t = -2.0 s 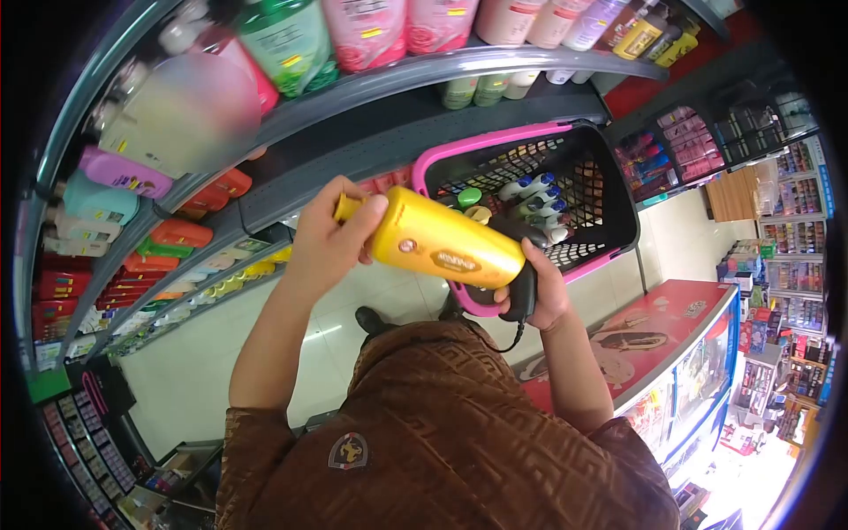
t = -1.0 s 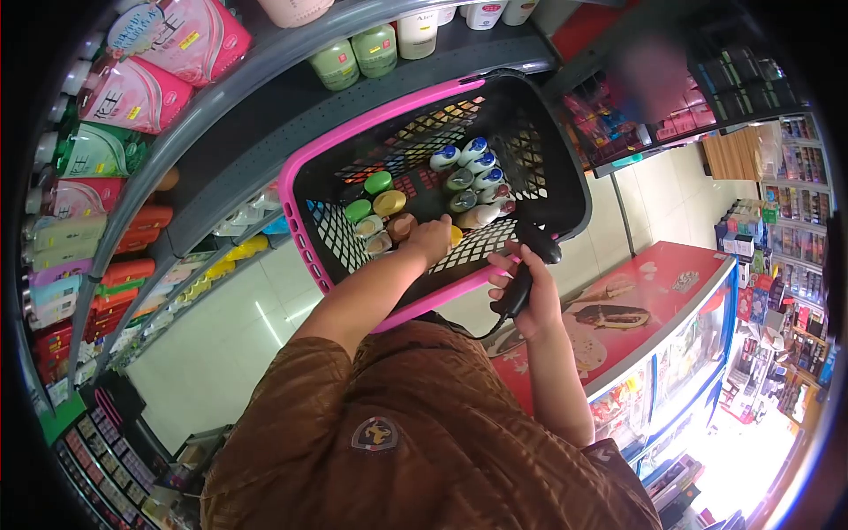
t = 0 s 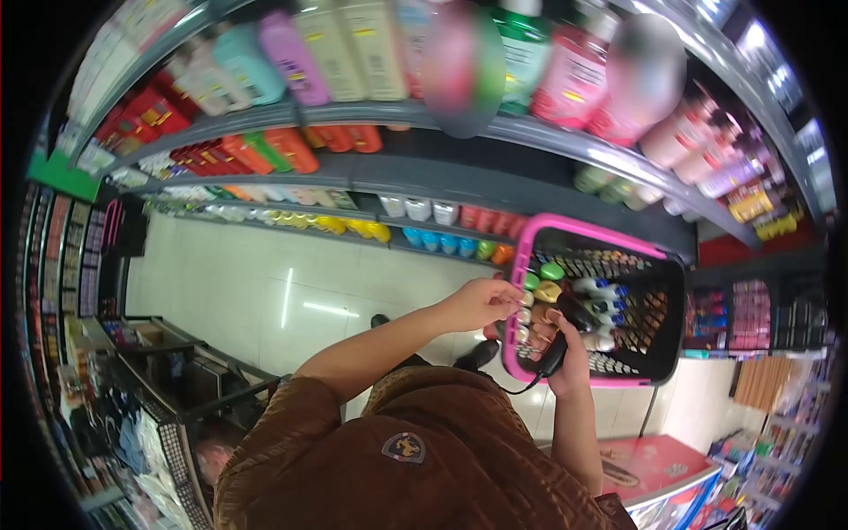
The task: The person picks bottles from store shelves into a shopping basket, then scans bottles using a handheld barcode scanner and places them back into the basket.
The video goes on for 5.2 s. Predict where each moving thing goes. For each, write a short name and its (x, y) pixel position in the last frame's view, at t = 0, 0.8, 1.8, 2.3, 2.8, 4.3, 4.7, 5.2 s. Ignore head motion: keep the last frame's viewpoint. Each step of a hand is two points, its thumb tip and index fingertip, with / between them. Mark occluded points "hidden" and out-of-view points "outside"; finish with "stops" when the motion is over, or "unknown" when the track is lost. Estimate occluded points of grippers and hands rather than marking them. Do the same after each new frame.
orange pump bottle: (292, 150) (292, 150) (275, 147) (236, 167) (299, 204) (525, 363) (655, 324) (645, 313)
black handheld barcode scanner: (563, 331) (351, 238) (307, 199) (315, 212) (340, 200) (564, 378) (650, 384) (663, 386)
left hand: (511, 312)/(518, 302) (271, 180)/(266, 167) (272, 148)/(271, 136) (224, 156)/(229, 148) (268, 158)/(272, 167) (540, 303)/(533, 293) (645, 324)/(642, 304) (633, 311)/(629, 295)
right hand: (565, 318)/(550, 315) (335, 239)/(345, 237) (289, 211)/(301, 208) (304, 208)/(313, 216) (336, 209)/(328, 215) (564, 385)/(536, 362) (656, 377)/(640, 366) (664, 381)/(651, 377)

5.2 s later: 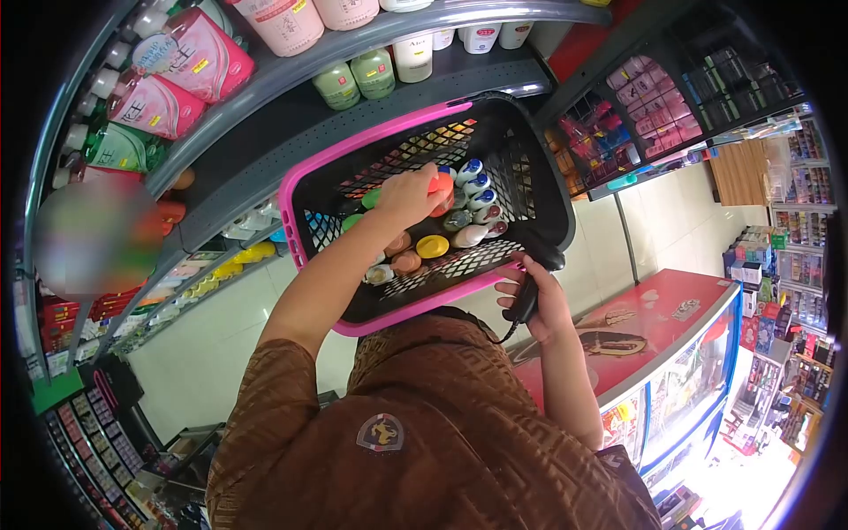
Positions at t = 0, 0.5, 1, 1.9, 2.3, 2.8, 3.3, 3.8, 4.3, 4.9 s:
orange pump bottle: (440, 193) (429, 224) stops
green pump bottle: (130, 273) (130, 273) (130, 273) (130, 273) (130, 273) (130, 273) (131, 276) (119, 309) (122, 336) (125, 365)
black handheld barcode scanner: (535, 264) (531, 257) (517, 260) (195, 347) (159, 332) (130, 303) (135, 308) (147, 311) (128, 297) (120, 330)
left hand: (445, 193)/(431, 179) (426, 227)/(425, 213) (419, 230)/(423, 216) (182, 380)/(193, 392) (153, 364)/(157, 366) (120, 322)/(122, 318) (115, 271)/(118, 272) (114, 320)/(112, 311) (96, 362)/(99, 345) (115, 388)/(108, 366)
right hand: (529, 259)/(514, 259) (526, 250)/(511, 248) (508, 254)/(493, 253) (193, 356)/(198, 352) (156, 337)/(162, 334) (128, 313)/(135, 308) (132, 314)/(139, 311) (142, 317)/(151, 314) (125, 312)/(135, 298) (120, 345)/(128, 329)

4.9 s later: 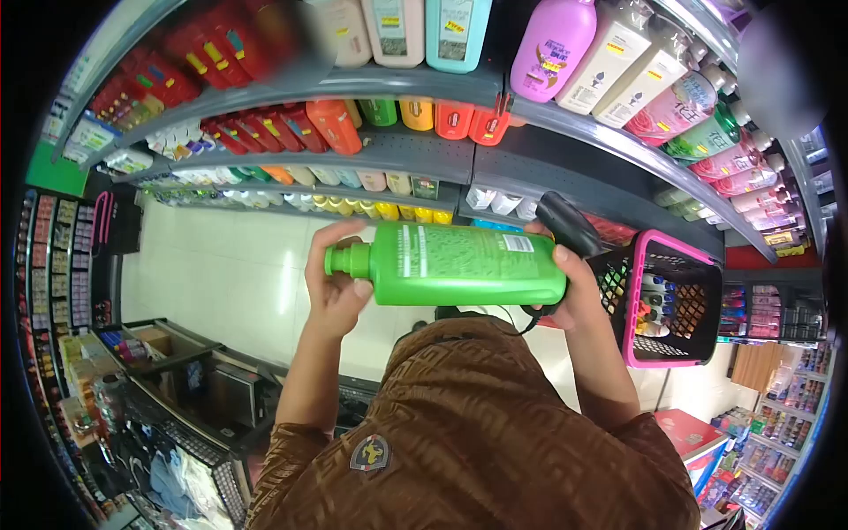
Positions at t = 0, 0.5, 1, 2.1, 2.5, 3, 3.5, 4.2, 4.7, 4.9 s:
green pump bottle: (457, 264) (534, 349) (657, 377) (693, 301) (652, 291) (645, 293) stops
black handheld barcode scanner: (570, 231) (638, 371) (699, 397) (726, 366) (734, 363) (733, 354) (719, 341) (585, 330) (475, 214) (433, 173)
left hand: (372, 282)/(358, 225) (437, 331)/(451, 316) (643, 349)/(638, 341) (698, 301)/(698, 289) (657, 297)/(655, 286) (647, 298)/(647, 286) (672, 301)/(666, 307) (490, 364)/(486, 370) (393, 249)/(393, 254) (351, 196)/(348, 192)
right hand: (560, 249)/(528, 227) (612, 403)/(608, 342) (698, 401)/(683, 384) (728, 362)/(718, 354) (734, 359)/(726, 354) (734, 353)/(726, 347) (716, 342)/(711, 340) (574, 343)/(571, 336) (464, 230)/(465, 229) (421, 188)/(422, 189)

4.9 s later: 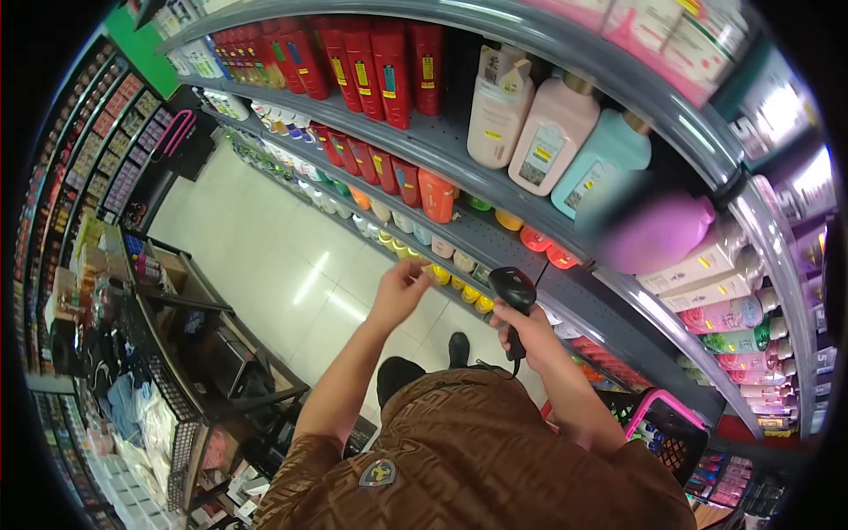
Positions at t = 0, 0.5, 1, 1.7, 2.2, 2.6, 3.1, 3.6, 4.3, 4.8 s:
orange pump bottle: (437, 195) (438, 200) (442, 200) (428, 339) (532, 461) (568, 470) (634, 446) (648, 474) (690, 470) (684, 447)
black handheld barcode scanner: (513, 298) (472, 284) (454, 318) (500, 377) outside (588, 503) (642, 493) (660, 502) (682, 521) (695, 515)
left hand: (432, 279)/(430, 271) (443, 178)/(444, 175) (443, 184)/(443, 174) (379, 286)/(412, 268) (514, 422)/(546, 392) (588, 468)/(613, 432) (668, 393)/(657, 397) (673, 436)/(661, 440) (695, 471)/(700, 460) (686, 449)/(691, 438)
right hand: (498, 309)/(497, 306) (451, 288)/(456, 287) (436, 314)/(444, 314) (491, 380)/(479, 376) (542, 526)/(577, 509) (593, 506)/(579, 491) (648, 495)/(631, 483) (667, 501)/(652, 493) (684, 519)/(679, 511) (696, 514)/(691, 509)

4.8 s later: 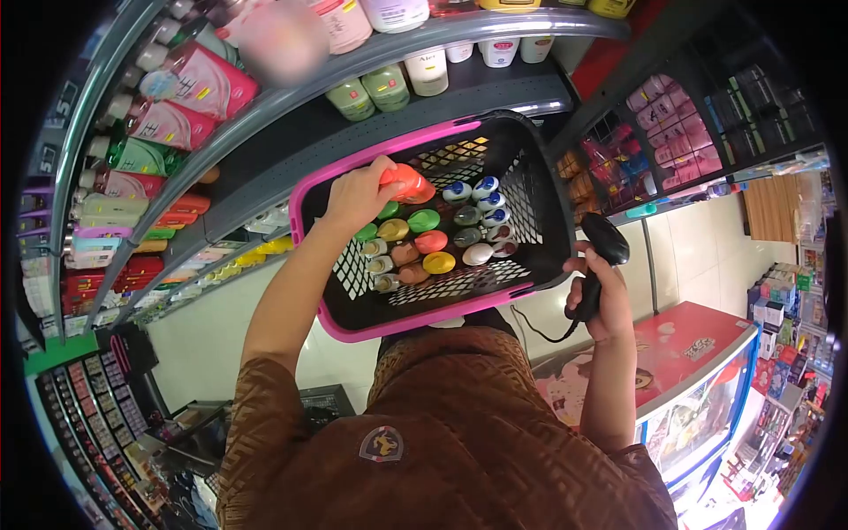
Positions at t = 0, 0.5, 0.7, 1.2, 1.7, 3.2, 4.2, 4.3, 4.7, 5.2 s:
orange pump bottle: (407, 184) (418, 198) stops
white bottle with dark red pump: (502, 249) (502, 249) (502, 249) (502, 249) (502, 249) (502, 249) (500, 244) (500, 243) (504, 256) (519, 242)
black handheld barcode scanner: (600, 253) (620, 252) (614, 262) (567, 239) (503, 243) (322, 278) (343, 274) (343, 275) (343, 273) (455, 235)
left hand: (403, 185)/(391, 169) (411, 199)/(413, 190) (412, 204)/(417, 192) (386, 202)/(385, 195) (319, 259)/(323, 274) (348, 291)/(338, 280) (360, 294)/(353, 286) (360, 295)/(353, 288) (376, 287)/(364, 279) (494, 279)/(475, 233)
right hand: (590, 253)/(577, 247) (611, 251)/(600, 248) (605, 260)/(595, 256) (553, 242)/(546, 238) (486, 251)/(484, 243) (528, 248)/(527, 234) (506, 249)/(503, 246) (507, 249)/(504, 247) (528, 250)/(535, 241) (546, 204)/(561, 208)

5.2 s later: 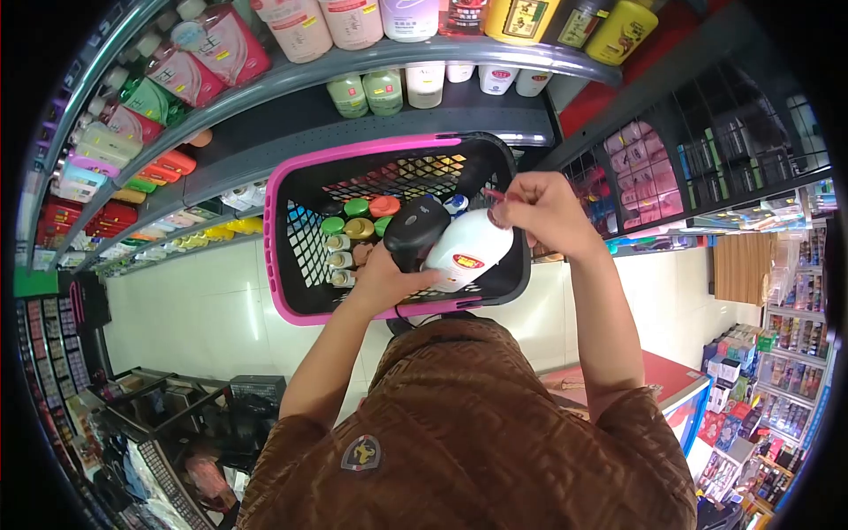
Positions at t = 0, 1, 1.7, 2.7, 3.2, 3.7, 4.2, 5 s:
white bottle with dark red pump: (470, 248) (518, 217) (533, 254) (478, 296) (543, 256) (579, 196) (549, 190) (561, 132)
black handheld barcode scanner: (413, 233) (422, 227) (443, 294) (373, 360) (435, 332) (417, 219) (480, 192) (389, 214)
left hand: (442, 280)/(432, 235) (441, 241)/(442, 231) (448, 334)/(453, 307) (370, 393)/(374, 353) (437, 356)/(443, 311) (451, 244)/(444, 226) (538, 236)/(514, 197) (431, 225)/(423, 204)
right hand: (498, 214)/(514, 220) (523, 223)/(494, 210) (582, 231)/(490, 215) (549, 269)/(422, 246) (602, 230)/(486, 206) (610, 192)/(571, 178) (563, 207)/(564, 163) (546, 129)/(580, 120)

